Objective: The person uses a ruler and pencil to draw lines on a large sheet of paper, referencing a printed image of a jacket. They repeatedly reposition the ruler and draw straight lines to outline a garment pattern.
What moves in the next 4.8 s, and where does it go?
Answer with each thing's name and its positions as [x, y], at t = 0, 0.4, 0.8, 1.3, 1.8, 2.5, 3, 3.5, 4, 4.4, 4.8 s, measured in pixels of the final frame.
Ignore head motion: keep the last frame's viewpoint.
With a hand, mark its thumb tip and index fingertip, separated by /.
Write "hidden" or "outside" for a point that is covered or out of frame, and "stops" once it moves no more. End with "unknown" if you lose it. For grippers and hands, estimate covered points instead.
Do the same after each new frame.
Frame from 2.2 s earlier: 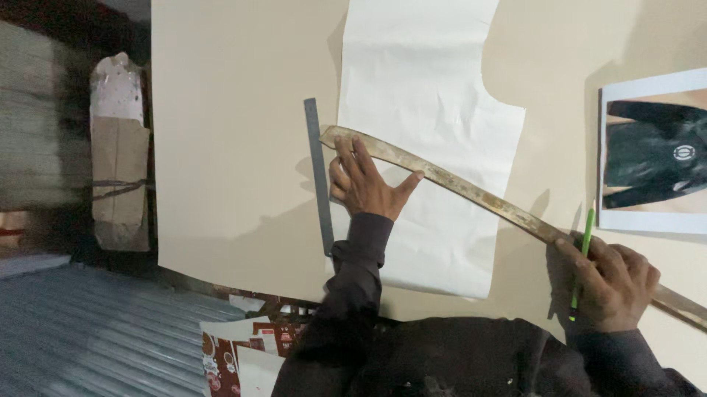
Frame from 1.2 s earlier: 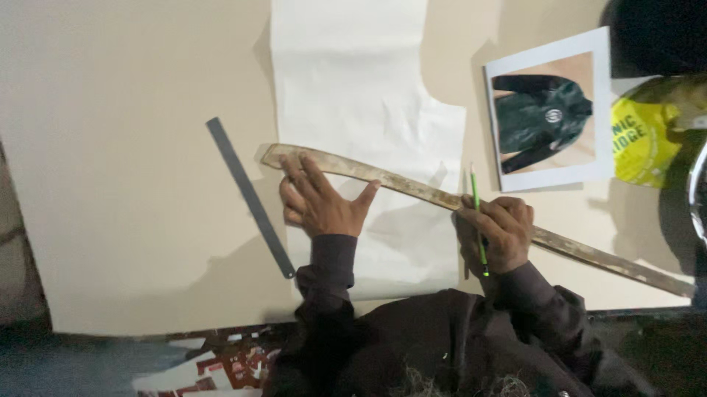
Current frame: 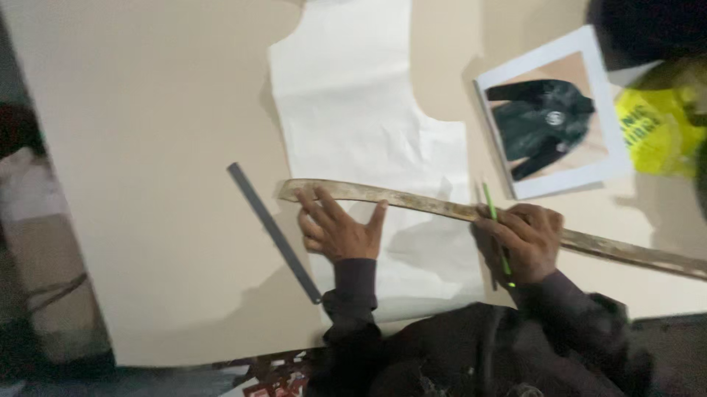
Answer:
long curved wooden ruler: [486, 218] [468, 214] [468, 213] [479, 221] [482, 222] [443, 213] [417, 203] [446, 208] [474, 219] [486, 220] [525, 231]
green pencil: [497, 232] [498, 231] [498, 229] [488, 235] [492, 234] [398, 167] [327, 155] [402, 167] [632, 212] [691, 126] [543, 169]
printed jacket photo: [547, 118] [547, 118] [547, 118] [547, 118] [547, 118] [547, 118] [547, 118] [547, 118] [547, 118] [547, 106] [444, 232]
left hand: [389, 200]/[319, 183] [383, 201]/[312, 183] [383, 201]/[311, 183] [393, 205]/[310, 185] [399, 205]/[311, 179] [399, 203]/[310, 179] [398, 205]/[310, 178] [402, 199]/[309, 177] [403, 201]/[309, 176] [418, 194]/[327, 159] [382, 270]/[368, 247]
right hand: [477, 228]/[480, 220] [481, 236]/[481, 225] [483, 235]/[483, 225] [477, 236]/[472, 228] [485, 235]/[477, 226] [383, 171]/[376, 168] [314, 166]/[312, 158] [385, 177]/[384, 169] [565, 187]/[560, 177] [629, 139]/[653, 136] [522, 199]/[528, 180]

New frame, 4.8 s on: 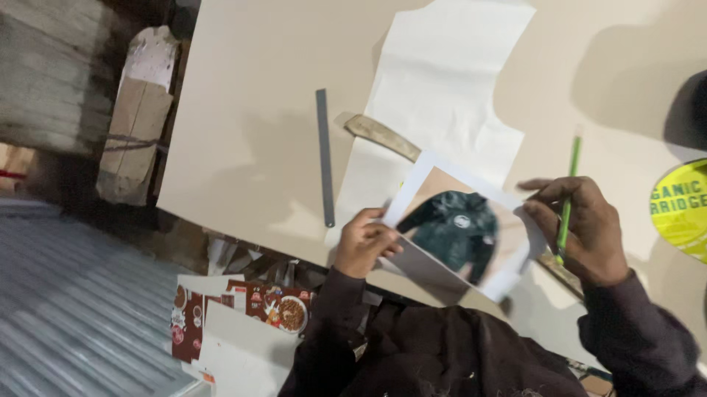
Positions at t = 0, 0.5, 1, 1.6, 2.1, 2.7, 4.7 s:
long curved wooden ruler: [530, 245] [534, 183] [542, 54] hidden hidden hidden hidden
green pencil: [569, 196] [598, 212] [521, 224] [441, 237] [445, 240] [443, 240] [617, 259]
printed jacket photo: [458, 226] [353, 184] [378, 189] [386, 194] [381, 196] [382, 197] [372, 185]
left hand: [392, 231]/[388, 211] [329, 226]/[326, 223] [342, 231]/[337, 222] [343, 230]/[341, 222] [342, 225]/[338, 224] [341, 224]/[339, 223] [334, 217]/[331, 216]
right hand: [540, 215]/[552, 203] [558, 211]/[564, 216] unknown

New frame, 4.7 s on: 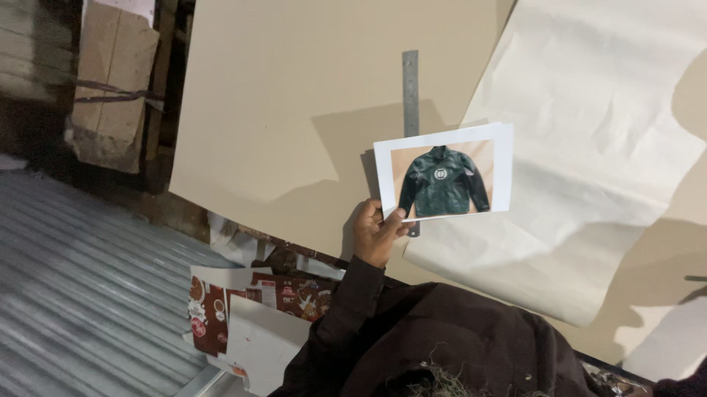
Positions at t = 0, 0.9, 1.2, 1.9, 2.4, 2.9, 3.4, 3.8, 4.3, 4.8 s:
right hand: [687, 251]/[691, 247] outside/[699, 273] outside/[703, 286] [680, 303]/[676, 299] [658, 307]/[655, 300] [651, 312]/[651, 303] [641, 315]/[644, 304] [641, 319]/[646, 306] [634, 321]/[642, 306] [635, 321]/[645, 304]

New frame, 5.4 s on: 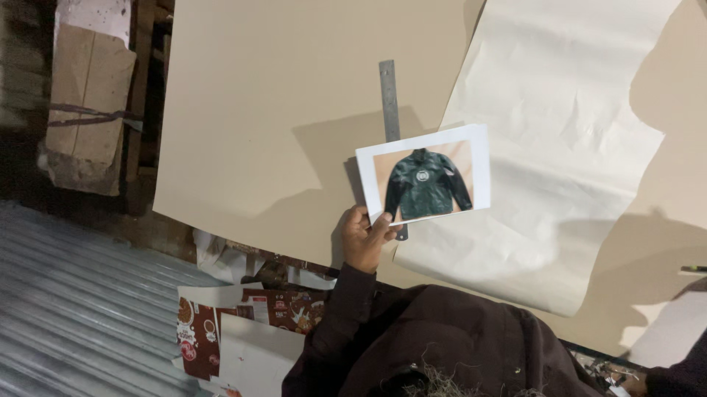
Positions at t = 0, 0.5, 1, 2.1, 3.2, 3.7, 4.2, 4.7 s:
straight steel ruler: [392, 135] [392, 135] [392, 112] [561, 193] [564, 203] [550, 195] stops
green pencil: [697, 269] [456, 221] [424, 167] [584, 239] [585, 237] [599, 179] [654, 85] [675, 146]
printed jacket photo: [423, 176] [349, 156] [335, 156] [410, 165] [410, 160] [414, 160] [409, 155] [410, 153]
left hand: [384, 214]/[377, 210] [331, 204]/[326, 201] [323, 207]/[317, 206] [375, 202]/[369, 199] [444, 205]/[436, 174] [449, 214]/[436, 174] [436, 209]/[441, 176] [429, 216]/[441, 179]
right hand: [653, 316]/[668, 298] [444, 232]/[449, 222] [424, 182]/[421, 167] [559, 230]/[577, 235] [573, 231]/[585, 226] [577, 169]/[584, 167] [644, 99]/[629, 105] [660, 143]/[665, 138]

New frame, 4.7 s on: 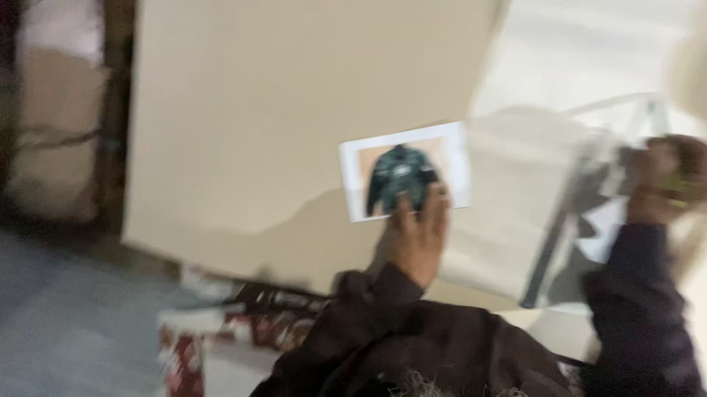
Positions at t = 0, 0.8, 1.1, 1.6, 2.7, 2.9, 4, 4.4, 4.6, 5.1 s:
straight steel ruler: [560, 224] [560, 224] [560, 224] [560, 224] [592, 203] [619, 200] [552, 197] [539, 206] [540, 205] [518, 201]
green pencil: [666, 149] [670, 136] [656, 93] [663, 104] [614, 259] [639, 259] [607, 261] [600, 258] [602, 259] [617, 252]
printed jacket photo: [404, 172] [402, 175] [405, 176] [405, 176] [415, 175] [429, 166] stops
white paper garment pattern: [580, 110] [580, 110] [580, 110] [580, 110] [604, 104] [615, 98] [652, 123] stops
left hand: [429, 235]/[438, 198] [427, 234]/[440, 198] [437, 236]/[444, 199] [435, 237]/[443, 199] [493, 267]/[507, 227] [500, 268]/[516, 228] [510, 256]/[532, 234] [497, 270]/[527, 233] [498, 269]/[526, 231] [472, 231]/[480, 208]
right hand: [652, 147]/[656, 141] [663, 147]/[655, 138] [663, 138]/[649, 131] [666, 139]/[662, 135] [559, 264]/[588, 244] [588, 267]/[611, 246] [555, 260]/[560, 261] [549, 258]/[554, 260] [551, 254]/[555, 259] [568, 252]/[573, 249]

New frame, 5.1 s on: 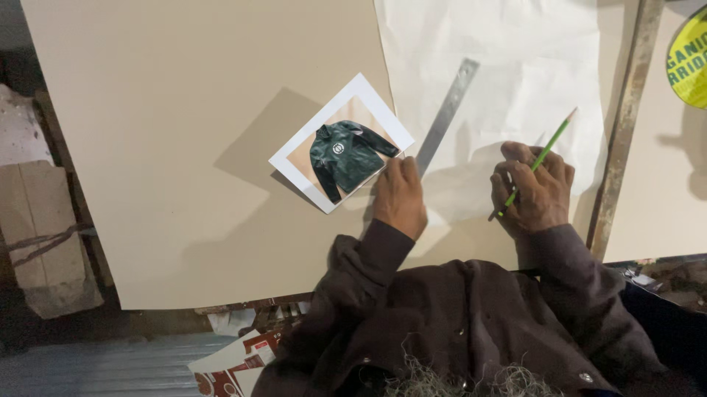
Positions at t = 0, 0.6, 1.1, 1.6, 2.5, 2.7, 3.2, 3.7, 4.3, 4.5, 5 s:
straight steel ruler: [429, 149] [405, 215] [387, 225] [388, 220] [392, 220] [393, 219] [395, 215] [473, 127] [476, 122] stops
green pencil: [538, 161] [535, 157] [546, 154] [549, 156] [545, 234] [532, 256] [548, 244] [542, 207] stops
left hand: [414, 191]/[410, 168] [375, 232]/[385, 213] [358, 243]/[363, 222] [352, 231]/[363, 217] [359, 229]/[369, 217] [358, 229]/[369, 216] [358, 224]/[373, 206] [462, 178]/[464, 133] [472, 193]/[475, 116] [471, 192]/[479, 118] [470, 195]/[483, 117]
right hand: [499, 178]/[502, 174] [501, 171]/[501, 166] [510, 167]/[509, 159] [514, 173]/[512, 162] [531, 225]/[524, 215] [510, 243]/[511, 233] [527, 223]/[526, 215] [522, 202]/[524, 189] [520, 203]/[523, 196] [523, 206]/[526, 197] [519, 205]/[521, 194]

